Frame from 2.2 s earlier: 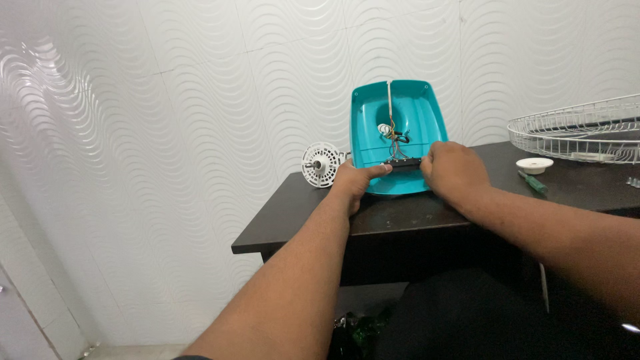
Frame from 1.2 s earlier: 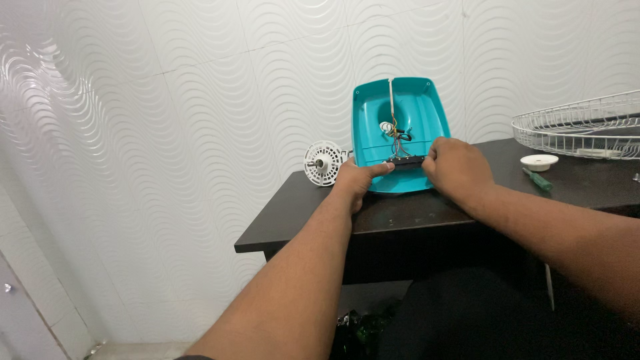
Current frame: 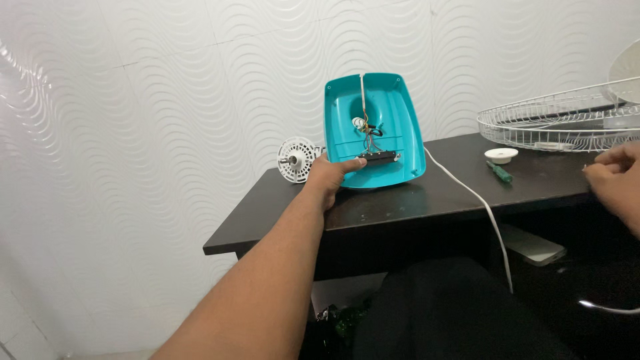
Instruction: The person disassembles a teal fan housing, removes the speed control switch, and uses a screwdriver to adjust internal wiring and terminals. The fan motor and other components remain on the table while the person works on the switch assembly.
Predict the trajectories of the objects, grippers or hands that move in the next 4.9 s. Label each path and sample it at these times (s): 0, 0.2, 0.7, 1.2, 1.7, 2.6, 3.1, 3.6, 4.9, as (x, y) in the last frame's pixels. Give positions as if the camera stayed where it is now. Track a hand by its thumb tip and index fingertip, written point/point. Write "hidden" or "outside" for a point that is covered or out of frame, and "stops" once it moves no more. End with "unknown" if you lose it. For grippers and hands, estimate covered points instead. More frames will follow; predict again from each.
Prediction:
small silver screw: hidden (590, 159) (584, 162) (515, 156) (403, 146) hidden hidden (358, 160) (354, 164)
left hand: (363, 164)/(353, 154) (364, 162)/(353, 153) (364, 163)/(350, 156) (363, 163)/(351, 155) (364, 163)/(354, 151) (356, 164)/(355, 155) (357, 155)/(354, 152) (350, 157)/(351, 155) (351, 159)/(352, 158)
right hand: (586, 166)/(596, 162) (594, 166)/(605, 159) (588, 166)/(597, 169) (584, 175)/(588, 177) (407, 148)/(412, 144) (360, 155)/(361, 148) (356, 154)/(365, 148) (367, 155)/(370, 151) (360, 164)/(360, 161)

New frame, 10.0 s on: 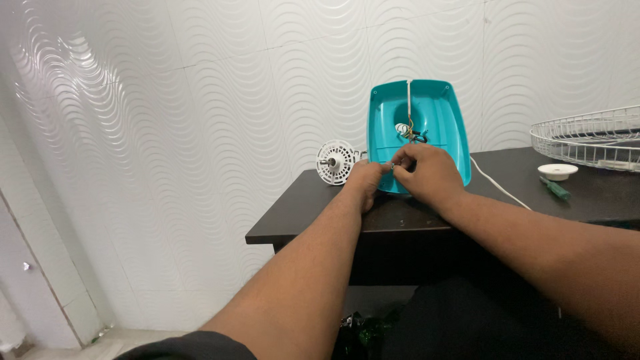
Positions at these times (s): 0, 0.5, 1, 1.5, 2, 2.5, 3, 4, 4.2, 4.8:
left hand: (389, 163)/(391, 163) (390, 161)/(392, 162) (390, 155)/(390, 167) (376, 138)/(365, 111) (377, 156)/(372, 134) (372, 153)/(372, 137) (373, 154)/(374, 147) (375, 156)/(376, 152) stops
right hand: (396, 170)/(396, 164) (395, 168)/(401, 163) (399, 159)/(411, 168) (402, 179)/(401, 170) (398, 177)/(396, 167) (393, 174)/(399, 165) (393, 172)/(401, 166) stops

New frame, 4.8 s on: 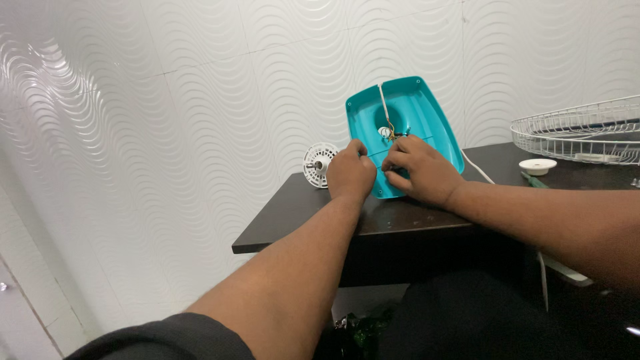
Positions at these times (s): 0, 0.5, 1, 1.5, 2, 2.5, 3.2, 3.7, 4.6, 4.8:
teal fan base housing: (403, 134) (402, 135) (404, 138) (401, 137) (407, 139) (418, 141) (406, 136) stops
left hand: (361, 159)/(363, 155) (361, 159)/(362, 150) (361, 159)/(365, 143) (358, 161)/(358, 141) (362, 160)/(364, 134) (373, 162)/(372, 129) (370, 159)/(338, 124) (370, 155)/(367, 154) (380, 171)/(380, 172) (384, 170)/(380, 165)
right hand: (389, 177)/(389, 171) (386, 177)/(393, 172) (389, 179)/(389, 172) (386, 177)/(389, 172) (389, 175)/(391, 174) (398, 174)/(400, 174) (393, 174)/(402, 170) stops

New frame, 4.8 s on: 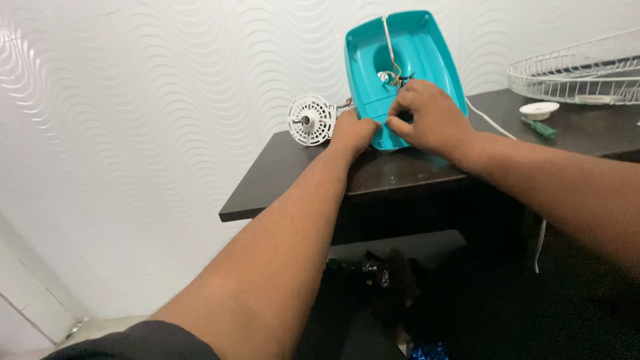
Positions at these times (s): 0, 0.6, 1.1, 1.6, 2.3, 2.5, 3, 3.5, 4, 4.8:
green-handled screwdriver: (539, 127) (538, 125) (516, 71) (484, 95) (478, 96) (478, 96) (476, 97) stops
left hand: (377, 122)/(372, 117) (381, 117)/(380, 110) (388, 104)/(388, 104) (382, 110)/(391, 103) (381, 114)/(388, 108) (381, 113)/(388, 108) (382, 108)/(390, 106) (383, 106)/(389, 106) (378, 103)/(388, 103) (379, 113)/(390, 105)
right hand: (387, 122)/(394, 116) (544, 124)/(579, 148) (537, 81)/(541, 77) (477, 89)/(485, 94) (473, 94)/(474, 95) (478, 96)/(474, 96) (473, 99)/(470, 97) (472, 105)/(474, 100) (471, 102)/(475, 101) (468, 101)/(471, 98)

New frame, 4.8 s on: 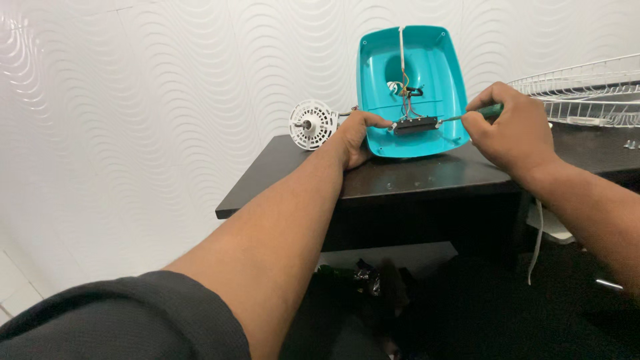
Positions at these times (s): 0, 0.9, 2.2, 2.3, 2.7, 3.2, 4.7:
green-handled screwdriver: (474, 114) (466, 118) (452, 117) (451, 119) (450, 115) (444, 116) (425, 120)
left hand: (386, 122)/(395, 116) (379, 102)/(391, 109) (380, 123)/(393, 112) (380, 124)/(392, 115) (379, 123)/(390, 114) (375, 123)/(391, 111) (382, 102)/(394, 104)
right hand: (470, 116)/(473, 113) (460, 126)/(467, 117) (453, 121)/(455, 128) (458, 111)/(454, 128) (460, 120)/(458, 118) (454, 119)/(465, 118) (420, 119)/(428, 115)

